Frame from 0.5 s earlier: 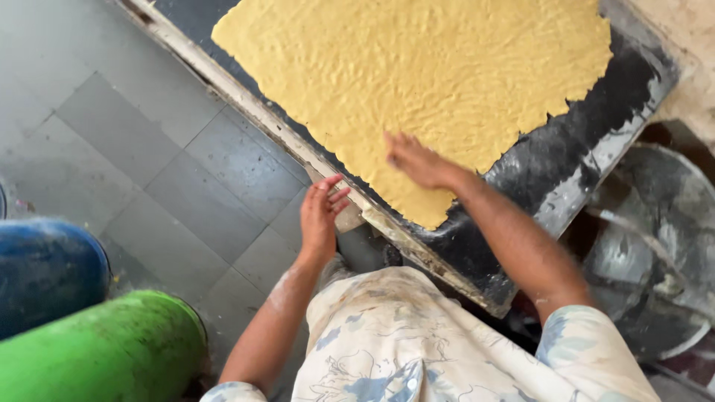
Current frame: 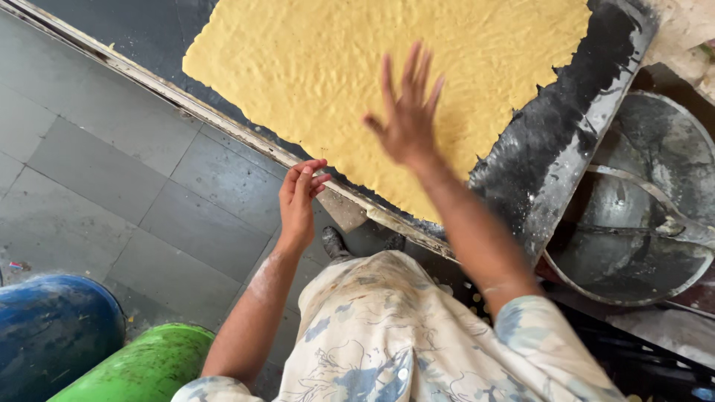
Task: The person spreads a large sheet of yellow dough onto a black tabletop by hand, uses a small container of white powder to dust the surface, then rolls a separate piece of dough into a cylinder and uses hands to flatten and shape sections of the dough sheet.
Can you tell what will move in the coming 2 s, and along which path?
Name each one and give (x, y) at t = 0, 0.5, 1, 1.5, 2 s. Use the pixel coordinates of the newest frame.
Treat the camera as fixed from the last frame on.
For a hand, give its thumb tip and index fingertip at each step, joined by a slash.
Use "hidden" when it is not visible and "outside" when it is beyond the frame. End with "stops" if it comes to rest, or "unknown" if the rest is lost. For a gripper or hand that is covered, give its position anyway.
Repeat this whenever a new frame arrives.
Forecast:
large yellow dough sheet: (385, 76) (394, 65) (393, 62) (391, 62) (390, 71)
left hand: (305, 170)/(315, 166) (290, 144)/(299, 138) (251, 158)/(266, 152) (338, 88)/(321, 61) (373, 124)/(353, 75)
right hand: (359, 126)/(381, 64) (335, 148)/(354, 104) (315, 125)/(332, 89) (341, 154)/(358, 118) (442, 187)/(447, 180)

